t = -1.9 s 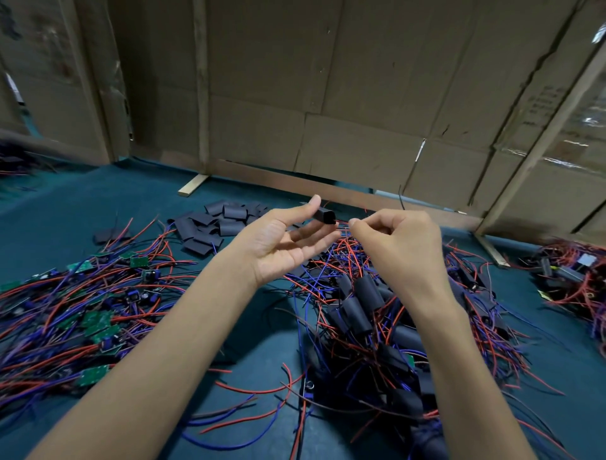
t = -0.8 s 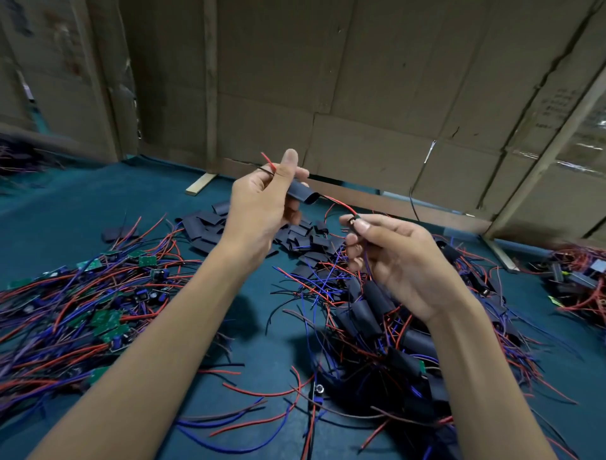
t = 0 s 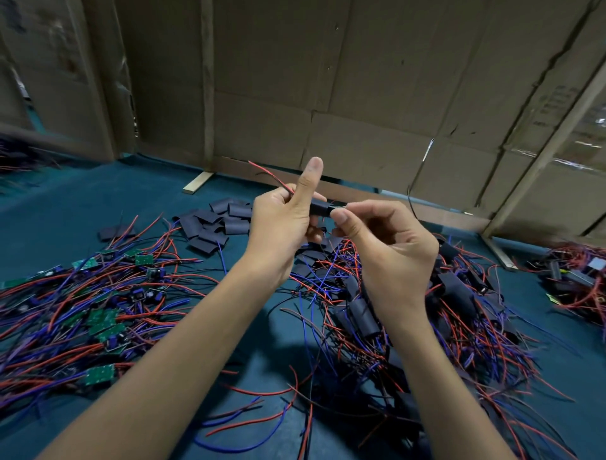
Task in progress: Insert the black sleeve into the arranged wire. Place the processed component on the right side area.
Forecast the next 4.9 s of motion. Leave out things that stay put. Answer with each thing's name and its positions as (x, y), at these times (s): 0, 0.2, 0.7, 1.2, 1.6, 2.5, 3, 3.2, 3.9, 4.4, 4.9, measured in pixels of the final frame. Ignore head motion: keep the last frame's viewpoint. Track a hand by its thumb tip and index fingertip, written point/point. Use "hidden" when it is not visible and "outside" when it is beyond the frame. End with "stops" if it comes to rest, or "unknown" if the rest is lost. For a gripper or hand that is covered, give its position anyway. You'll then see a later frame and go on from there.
black sleeve: (321, 209) (325, 214) (331, 213) (430, 267) hidden hidden hidden hidden hidden hidden hidden
small circuit board with wires: (337, 212) (337, 215) (336, 215) (430, 268) hidden hidden hidden hidden hidden hidden hidden
black sleeve: hidden hidden hidden hidden hidden (411, 223) (429, 221) (416, 217) (331, 267) (332, 270) (323, 272)
small circuit board with wires: (316, 392) (316, 392) (316, 392) (316, 392) (316, 392) (316, 392) (276, 349) (276, 273) (265, 183) (263, 173) (263, 174)
left hand: (319, 159)/(321, 200) (325, 169)/(330, 204) (335, 172)/(341, 213) (302, 266)/(291, 259) (291, 276)/(292, 259) (328, 371)/(282, 350) (286, 351)/(287, 331) (293, 268)/(300, 245) (267, 171)/(260, 162) (262, 164)/(256, 154) (265, 166)/(258, 157)
right hand: (339, 212)/(350, 209) (345, 211)/(353, 210) (343, 216)/(348, 218) (453, 258)/(463, 261) (415, 224)/(417, 227) (401, 233)/(394, 218) (419, 235)/(413, 214) (412, 236)/(402, 208) (336, 291)/(320, 238) (340, 293)/(321, 238) (329, 295)/(310, 235)

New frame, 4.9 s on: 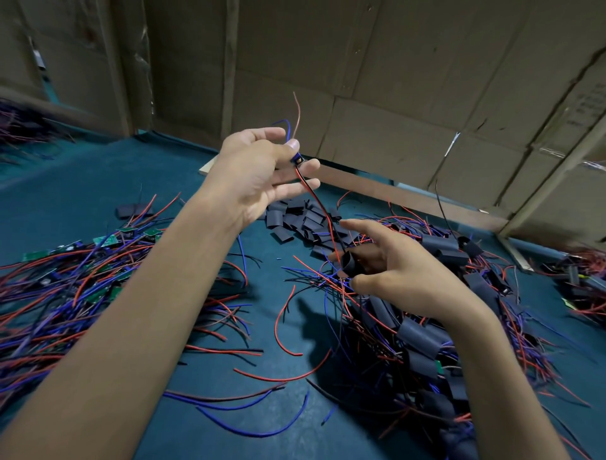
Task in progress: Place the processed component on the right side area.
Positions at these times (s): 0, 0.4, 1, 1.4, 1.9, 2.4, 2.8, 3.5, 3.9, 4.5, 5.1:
black sleeve: (350, 264) (357, 261) (359, 250) (377, 240) (377, 227) (378, 226) (379, 224) (377, 226) (414, 218) hidden hidden
small circuit board with wires: (296, 158) (292, 153) (314, 174) (354, 204) (368, 210) (365, 214) (367, 212) (360, 220) (393, 208) hidden hidden
left hand: (298, 150)/(290, 140) (293, 145)/(285, 133) (318, 163)/(302, 149) (362, 192)/(336, 169) (375, 199)/(348, 174) (372, 200)/(345, 171) (371, 200)/(345, 172) (361, 221)/(364, 208) (322, 220)/(307, 219) (235, 260)/(237, 262) (365, 190)/(362, 180)
right hand: (357, 287)/(338, 225) (364, 286)/(349, 226) (359, 270)/(353, 205) (370, 257)/(372, 191) (373, 244)/(394, 166) (370, 241)/(393, 161) (374, 240)/(398, 159) (374, 244)/(373, 174) (402, 235)/(395, 193) (458, 258)/(455, 231) (371, 204)/(350, 204)

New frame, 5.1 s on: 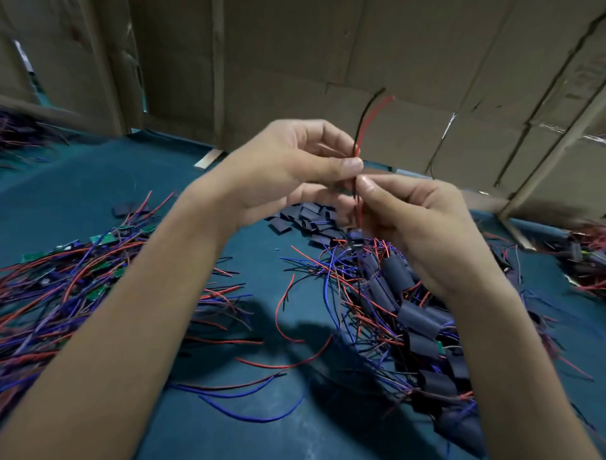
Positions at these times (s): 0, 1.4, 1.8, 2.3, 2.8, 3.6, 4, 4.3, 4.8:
small circuit board with wires: (357, 232) (389, 210) (401, 205) (429, 196) (445, 184) (449, 182) (440, 192) (437, 198) (428, 203)
black sleeve: hidden hidden hidden (331, 215) (361, 208) (352, 204) (350, 199) (347, 196) (342, 208)
left hand: (355, 171)/(352, 161) (285, 276)/(281, 259) (298, 243)/(275, 253) (325, 230)/(342, 208) (344, 225)/(364, 201) (331, 221)/(354, 199) (329, 217)/(352, 195) (326, 215)/(349, 192) (327, 222)/(353, 201)
right hand: (362, 185)/(341, 187) (387, 205)/(384, 229) (399, 200)/(393, 226) (441, 195)/(446, 220) (452, 180)/(468, 203) (455, 179)/(467, 203) (454, 191)/(459, 213) (444, 195)/(459, 221) (435, 199)/(448, 224)

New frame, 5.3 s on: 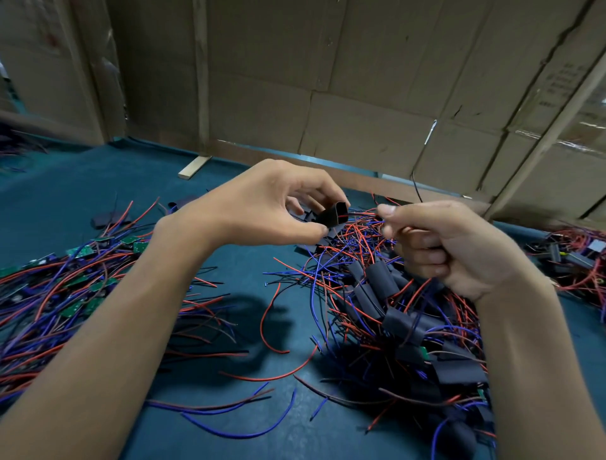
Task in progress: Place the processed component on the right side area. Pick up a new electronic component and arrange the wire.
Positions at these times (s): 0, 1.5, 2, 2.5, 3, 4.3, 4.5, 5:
small circuit board with wires: (379, 214) (345, 215) (344, 219) (354, 219) (347, 213) hidden hidden hidden
black sleeve: (333, 215) (320, 213) (323, 214) (339, 221) (342, 213) hidden hidden hidden
black sleeve: hidden hidden hidden hidden hidden (360, 186) (375, 192) (400, 202)
left hand: (319, 229)/(341, 209) (313, 222)/(340, 208) (320, 224)/(347, 201) (337, 232)/(361, 201) (341, 227)/(364, 185) (333, 197)/(334, 213) (349, 208)/(343, 220) (174, 265)/(171, 249)
right hand: (382, 211)/(386, 234) (354, 224)/(351, 232) (352, 230)/(357, 234) (354, 222)/(361, 230) (356, 211)/(356, 219) (341, 186)/(331, 199) (353, 191)/(349, 202) (397, 190)/(385, 198)

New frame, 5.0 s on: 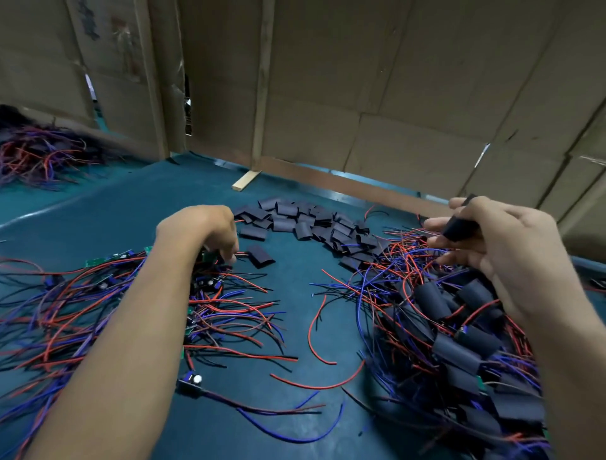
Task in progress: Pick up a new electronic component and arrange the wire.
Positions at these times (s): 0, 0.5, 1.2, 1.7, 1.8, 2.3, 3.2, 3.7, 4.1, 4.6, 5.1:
black sleeve: (461, 223) (433, 236) (420, 261) (421, 257) (425, 258) (408, 308) (510, 228) (477, 224) (450, 221) (418, 217) (406, 216)
small circuit board with wires: hidden hidden (294, 205) (388, 238) (389, 238) (360, 306) (486, 239) (479, 235) (461, 234) (435, 195) (428, 208)
left hand: (229, 269)/(227, 254) (231, 261)/(232, 249) (307, 139)/(331, 120) (373, 147)/(376, 161) (378, 190)/(379, 204) (388, 177)/(393, 193) (474, 242)/(473, 247) (463, 236)/(467, 240) (464, 243)/(471, 246) (433, 245)/(431, 222) (414, 228)/(407, 221)
right hand: (458, 211)/(446, 218) (427, 227)/(414, 228) (384, 247)/(375, 237) (382, 224)/(364, 231) (387, 222)/(364, 236) (352, 286)/(334, 302) outside/(535, 201) unknown

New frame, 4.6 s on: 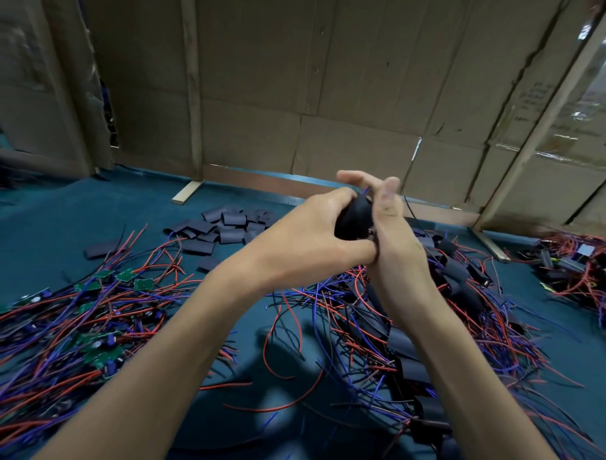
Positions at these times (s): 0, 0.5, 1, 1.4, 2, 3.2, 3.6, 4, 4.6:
black sleeve: (354, 218) (344, 218) (346, 237) (355, 247) (371, 257) (369, 285) hidden hidden hidden
small circuit board with wires: (367, 194) (362, 208) (358, 220) (348, 282) (358, 288) (362, 295) (412, 272) hidden hidden
black sleeve: (209, 266) (209, 266) (209, 266) (209, 266) (209, 266) (209, 266) (209, 266) (209, 266) (230, 273)
left hand: (369, 245)/(368, 222) (353, 229)/(346, 222) (372, 249)/(366, 246) (375, 251)/(387, 253) (390, 247)/(417, 260) (376, 294)/(398, 296) (412, 291)/(417, 297) (479, 430)/(497, 391) (214, 270)/(233, 261)
right hand: (385, 184)/(338, 179) (359, 200)/(354, 197) (412, 175)/(405, 180) (413, 172)/(409, 181) (411, 180)/(415, 192) (439, 184)/(438, 195) (480, 227)/(496, 241) (509, 184)/(507, 206) (430, 201)/(436, 221)

